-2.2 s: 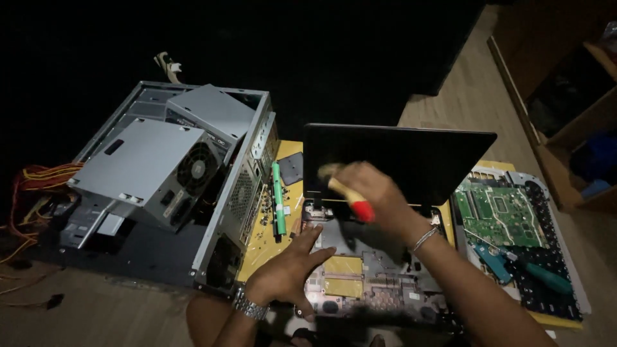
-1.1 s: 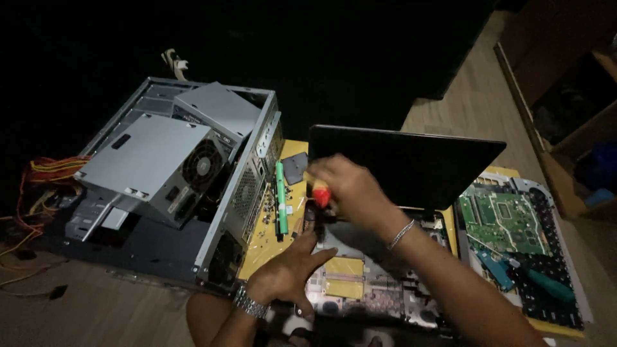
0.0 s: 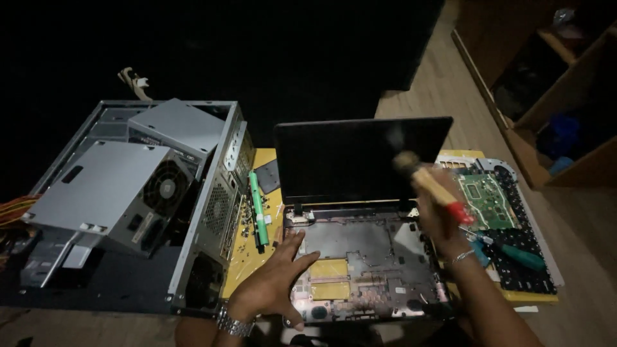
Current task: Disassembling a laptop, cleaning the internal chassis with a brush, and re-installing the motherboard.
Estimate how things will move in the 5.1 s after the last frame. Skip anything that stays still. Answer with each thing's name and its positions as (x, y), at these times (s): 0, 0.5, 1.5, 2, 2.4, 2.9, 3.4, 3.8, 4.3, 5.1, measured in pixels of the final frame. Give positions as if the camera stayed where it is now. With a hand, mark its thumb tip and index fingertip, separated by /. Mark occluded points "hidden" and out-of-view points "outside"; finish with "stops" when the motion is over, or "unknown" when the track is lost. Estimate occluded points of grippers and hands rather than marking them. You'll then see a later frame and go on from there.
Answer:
wooden paintbrush with red tip: (430, 184) (421, 210) (439, 189) (337, 209) (433, 203) (320, 153) (316, 148) (316, 143) (294, 188) (319, 167)
left hand: (298, 331)/(318, 255) (299, 334)/(319, 255) (279, 147)/(280, 141) (280, 145)/(291, 142) (282, 144)/(293, 141) (251, 148)/(290, 139) (239, 153)/(288, 139) (239, 155)/(286, 142) (245, 154)/(292, 141) (280, 152)/(294, 151)
right hand: (417, 182)/(418, 171) (408, 206)/(406, 203) (418, 188)/(425, 180) (330, 212)/(326, 197) (413, 201)/(418, 193) (294, 152)/(301, 143) (300, 151)/(301, 145) (294, 145)/(298, 141) (291, 193)/(290, 185) (300, 163)/(307, 155)

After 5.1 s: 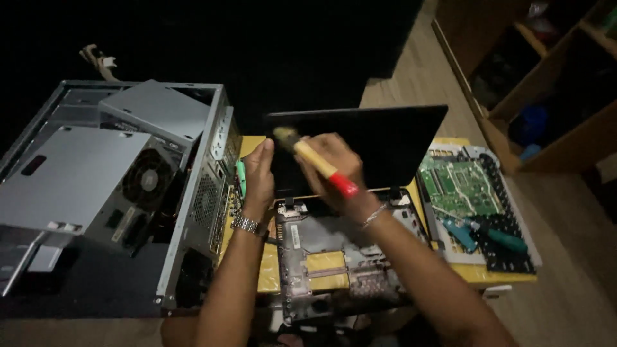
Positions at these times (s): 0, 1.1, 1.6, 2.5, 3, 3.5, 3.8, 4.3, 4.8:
wooden paintbrush with red tip: (312, 158) (403, 190) (347, 201) (292, 210) (336, 196) (354, 199) (361, 203) (413, 209) (424, 224)
left hand: (266, 142)/(281, 141) (272, 142)/(281, 144) (269, 147)/(279, 146) (275, 147)/(286, 148) (284, 148)/(286, 142) (285, 150)/(287, 147) (281, 150)/(282, 148) (284, 147)/(285, 150) (296, 154)/(286, 150)
right hand: (292, 154)/(299, 146) (401, 198)/(400, 190) (351, 210)/(351, 201) (293, 216)/(296, 215) (340, 207)/(340, 200) (353, 209)/(353, 209) (366, 213)/(359, 209) (413, 223)/(412, 222) (419, 236)/(420, 232)

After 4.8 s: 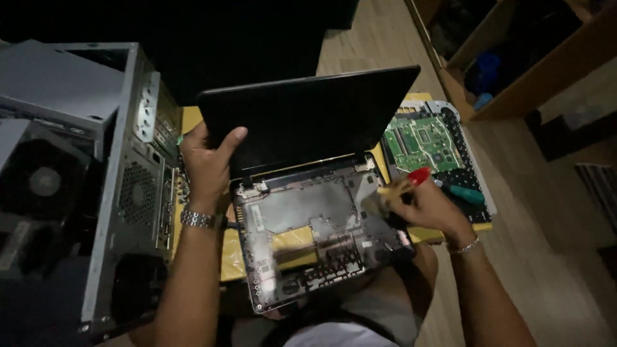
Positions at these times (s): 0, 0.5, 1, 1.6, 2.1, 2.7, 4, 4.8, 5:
wooden paintbrush with red tip: (395, 190) (416, 208) (439, 240) (388, 258) (330, 245) (337, 175) (342, 215) (263, 220) (253, 217)
open black laptop with emptied chassis: (308, 176) (310, 178) (311, 180) (310, 181) (310, 180) (305, 183) (304, 185) stops
left hand: (247, 130)/(233, 126) (247, 131)/(234, 133) (238, 140)/(227, 131) (244, 138)/(231, 133) (247, 134)/(235, 137) (243, 136)/(232, 131) stops
right hand: (391, 203)/(393, 198) (413, 221)/(414, 221) (437, 250)/(436, 246) (376, 273)/(390, 270) (323, 264)/(329, 250) (333, 191)/(343, 197) (342, 239)/(349, 239) (262, 232)/(271, 232) (258, 230)/(264, 230)

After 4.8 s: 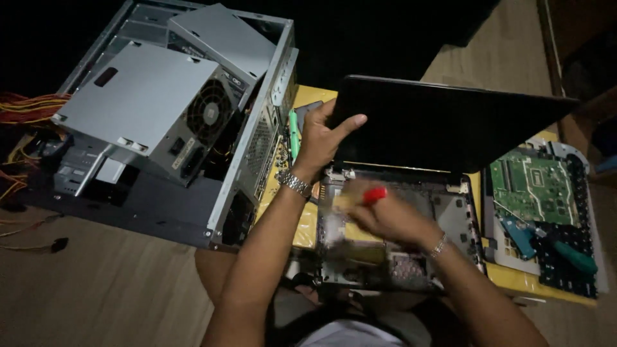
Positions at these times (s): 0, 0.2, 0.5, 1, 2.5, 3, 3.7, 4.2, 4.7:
wooden paintbrush with red tip: (355, 200) (346, 193) (365, 166) (406, 178) (419, 235) (419, 235) (419, 235) (477, 215) (466, 216)
left hand: (368, 121)/(361, 105) (367, 120)/(359, 108) (367, 118)/(359, 111) (366, 120)/(358, 109) (369, 121)/(358, 108) (370, 122)/(360, 112) (360, 122)/(358, 99) (366, 119)/(360, 111) (365, 125)/(355, 117)
right hand: (347, 210)/(353, 214) (343, 207)/(348, 209) (368, 182)/(372, 176) (420, 193)/(411, 176) (435, 222)/(415, 207) (392, 182)/(386, 179) (455, 272)/(410, 235) (461, 220)/(467, 214) (454, 229)/(454, 229)

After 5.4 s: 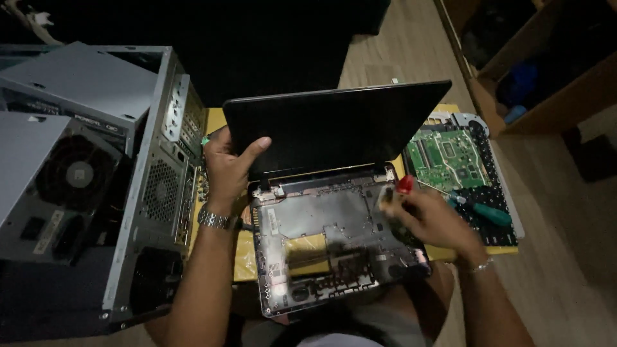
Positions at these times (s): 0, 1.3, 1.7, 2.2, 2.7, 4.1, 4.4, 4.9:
wooden paintbrush with red tip: (395, 198) (426, 234) (411, 194) (393, 173) (377, 194) (387, 221) (359, 197) (374, 179)
right hand: (395, 215)/(391, 210) (416, 250)/(415, 245) (401, 213)/(405, 210) (385, 190)/(394, 195) (368, 202)/(376, 205) (381, 237)/(384, 236) (348, 204)/(341, 196) (371, 191)/(383, 188)

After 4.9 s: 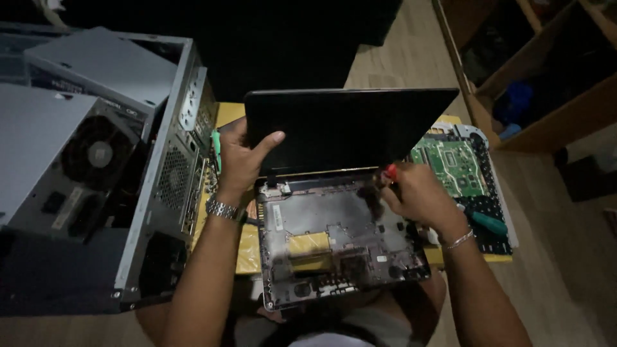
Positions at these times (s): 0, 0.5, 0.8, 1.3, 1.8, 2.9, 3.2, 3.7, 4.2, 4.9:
wooden paintbrush with red tip: (383, 179) (351, 210) (323, 204) (285, 217) (271, 230) (317, 184) (392, 177) (402, 169) (317, 185) (276, 184)
right hand: (380, 191)/(391, 188) (348, 221)/(345, 216) (315, 216)/(324, 216) (288, 220)/(277, 220) (271, 230)/(256, 225) (316, 194)/(309, 187) (399, 187)/(397, 189) (397, 182)/(403, 186) (327, 187)/(317, 185) (291, 190)/(283, 187)

